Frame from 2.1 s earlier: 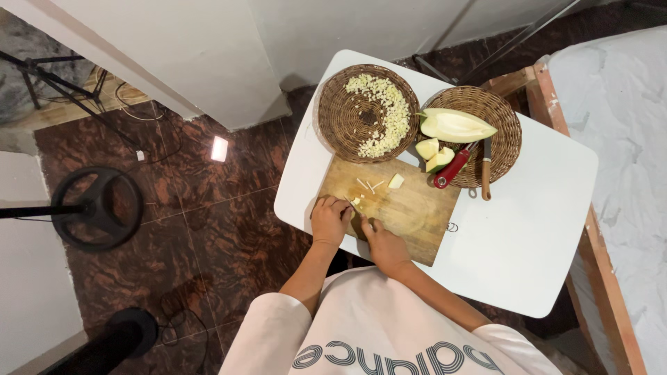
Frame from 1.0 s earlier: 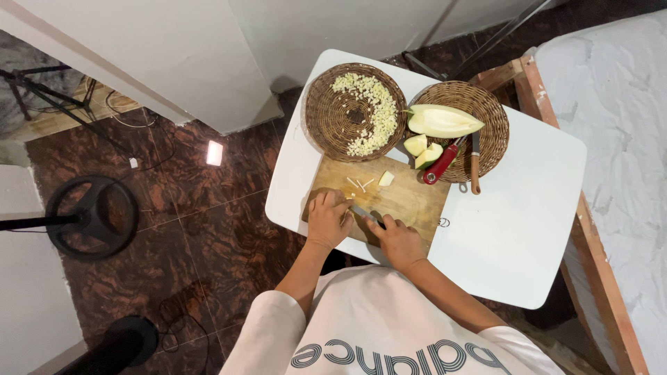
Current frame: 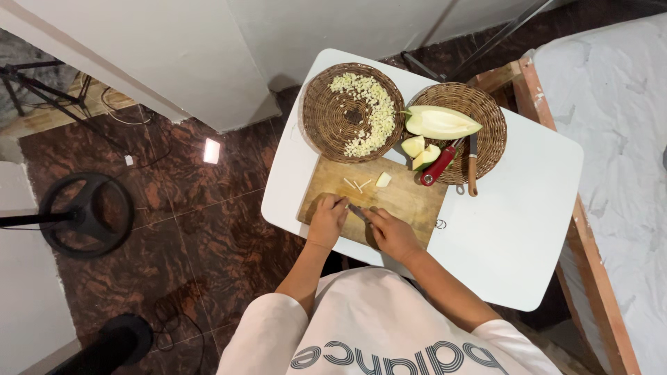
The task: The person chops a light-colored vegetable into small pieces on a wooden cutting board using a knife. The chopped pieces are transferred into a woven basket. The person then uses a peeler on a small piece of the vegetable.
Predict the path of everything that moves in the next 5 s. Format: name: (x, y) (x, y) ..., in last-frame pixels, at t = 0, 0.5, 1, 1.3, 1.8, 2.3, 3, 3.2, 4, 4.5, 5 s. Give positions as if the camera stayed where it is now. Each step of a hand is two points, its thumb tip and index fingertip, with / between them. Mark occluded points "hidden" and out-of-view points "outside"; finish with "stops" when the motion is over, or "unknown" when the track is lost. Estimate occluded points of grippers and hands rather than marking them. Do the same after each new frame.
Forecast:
black-handled kitchen knife: (360, 213) (359, 210) (366, 152) (370, 154) (379, 198) (371, 195) (370, 197) (368, 200) (363, 202) stops
small bunch of diced vegetable: (345, 205) (346, 203) (351, 143) (353, 146) hidden hidden hidden hidden hidden hidden hidden
left hand: (347, 211)/(348, 200) (348, 207)/(347, 196) (343, 150)/(348, 137) (339, 150)/(345, 142) (339, 187)/(349, 174) (342, 189)/(355, 173) (350, 199)/(351, 183) (351, 199)/(352, 183) (351, 195)/(352, 185) (352, 197)/(348, 182) (349, 201)/(348, 187)
right hand: (373, 226)/(362, 209) (372, 221)/(360, 206) (382, 175)/(373, 154) (384, 177)/(379, 156) (391, 217)/(387, 195) (385, 214)/(376, 197) (383, 227)/(380, 203) (382, 229)/(378, 204) (376, 232)/(367, 202) stops

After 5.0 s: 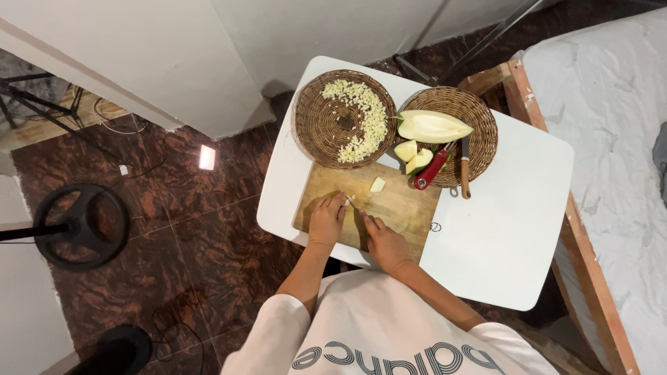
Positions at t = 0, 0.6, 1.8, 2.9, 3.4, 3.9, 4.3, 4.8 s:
black-handled kitchen knife: (356, 209) (355, 210) (362, 216) (356, 213) (354, 215) (364, 178) (367, 189) (356, 217)
thin pale vegetable strips: (348, 200) (349, 199) (349, 200) (342, 205) (342, 206) (344, 160) (343, 156) hidden
left hand: (345, 207)/(343, 194) (344, 207)/(341, 204) (345, 207)/(337, 192) (346, 211)/(343, 197) (341, 206)/(341, 200) (337, 157)/(340, 147) (330, 162)/(337, 149) (335, 207)/(334, 205)
right hand: (370, 241)/(364, 211) (370, 240)/(361, 213) (380, 240)/(362, 217) (371, 233)/(363, 213) (367, 227)/(357, 210) (379, 199)/(373, 178) (380, 207)/(375, 187) (369, 229)/(361, 213)

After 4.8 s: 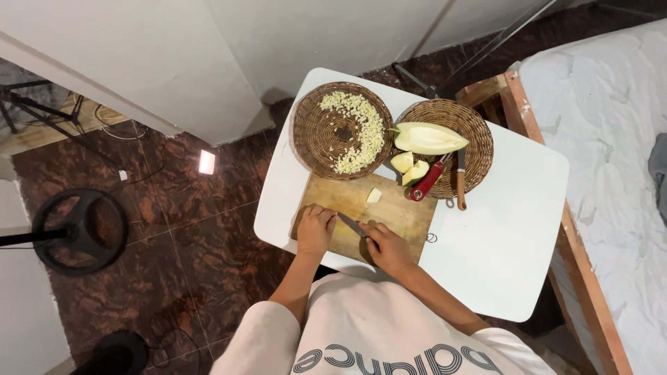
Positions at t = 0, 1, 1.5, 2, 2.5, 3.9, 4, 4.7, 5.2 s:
black-handled kitchen knife: (355, 227) (396, 214) (376, 224) (370, 224) (362, 217) (352, 213) (352, 212) (352, 214) (355, 222)
pale vegetable slice: (374, 196) (373, 194) (366, 202) (346, 215) (345, 207) stops
left hand: (335, 217)/(334, 215) (362, 202)/(374, 189) (360, 209)/(367, 199) (345, 220)/(346, 211) (343, 214)/(342, 205) stops
right hand: (369, 240)/(361, 223) (395, 231)/(398, 217) (380, 241)/(378, 225) (379, 243)/(378, 224) (372, 240)/(367, 218) (365, 238)/(358, 216) (364, 238)/(357, 216) (365, 239)/(358, 215) (372, 253)/(366, 229)

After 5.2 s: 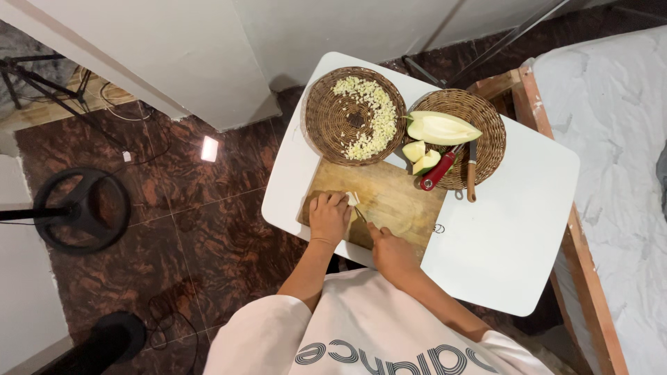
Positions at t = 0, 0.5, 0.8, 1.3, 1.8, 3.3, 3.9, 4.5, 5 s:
left hand: (351, 207)/(347, 197) (351, 208)/(347, 198) (351, 208)/(346, 199) (351, 208)/(346, 202) (349, 208)/(348, 203) (345, 195)/(351, 178) (343, 210)/(351, 197) (348, 214)/(349, 206) (349, 214)/(348, 206)
right hand: (378, 246)/(372, 222) (369, 234)/(364, 209) (372, 240)/(367, 216) (369, 236)/(364, 212) (369, 243)/(363, 213) (377, 243)/(375, 221) (381, 240)/(380, 218) (378, 245)/(372, 221) (375, 248)/(368, 220)

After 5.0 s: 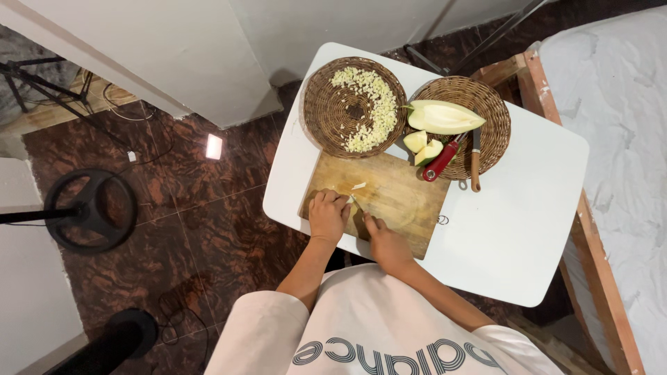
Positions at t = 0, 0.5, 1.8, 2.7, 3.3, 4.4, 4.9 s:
black-handled kitchen knife: (362, 208) (359, 207) (355, 208) (353, 211) (350, 209) (364, 218) (372, 195)
pale vegetable slice: (349, 200) (350, 201) (347, 203) (345, 205) (344, 205) (350, 199) (357, 189)
left hand: (348, 206)/(347, 199) (349, 206)/(347, 199) (348, 209)/(345, 201) (344, 210)/(342, 204) (343, 208)/(341, 205) (350, 202)/(342, 197) (353, 191)/(351, 190)
right hand: (376, 239)/(368, 212) (372, 238)/(366, 212) (372, 239)/(361, 211) (370, 241)/(358, 214) (366, 240)/(358, 213) (387, 245)/(368, 224) (381, 225)/(378, 199)

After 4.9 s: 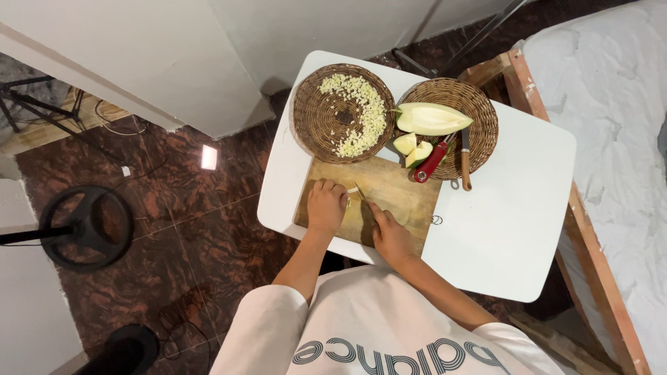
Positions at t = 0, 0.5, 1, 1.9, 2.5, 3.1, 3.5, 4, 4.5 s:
black-handled kitchen knife: (365, 199) (362, 197) (360, 197) (360, 197) (355, 199) (364, 201) (360, 185) (356, 205) (359, 198)
left hand: (346, 196)/(344, 194) (346, 194)/(346, 193) (348, 194)/(346, 191) (345, 194)/(345, 192) (342, 193)/(342, 191) (339, 192)/(340, 187) (346, 216)/(330, 191) (347, 203)/(342, 194) (350, 195)/(347, 186)
right hand: (376, 228)/(372, 203) (376, 230)/(369, 203) (373, 229)/(367, 205) (374, 229)/(366, 202) (375, 231)/(363, 206) (392, 227)/(379, 206) (378, 203)/(367, 186) (368, 219)/(356, 200) (371, 209)/(360, 191)

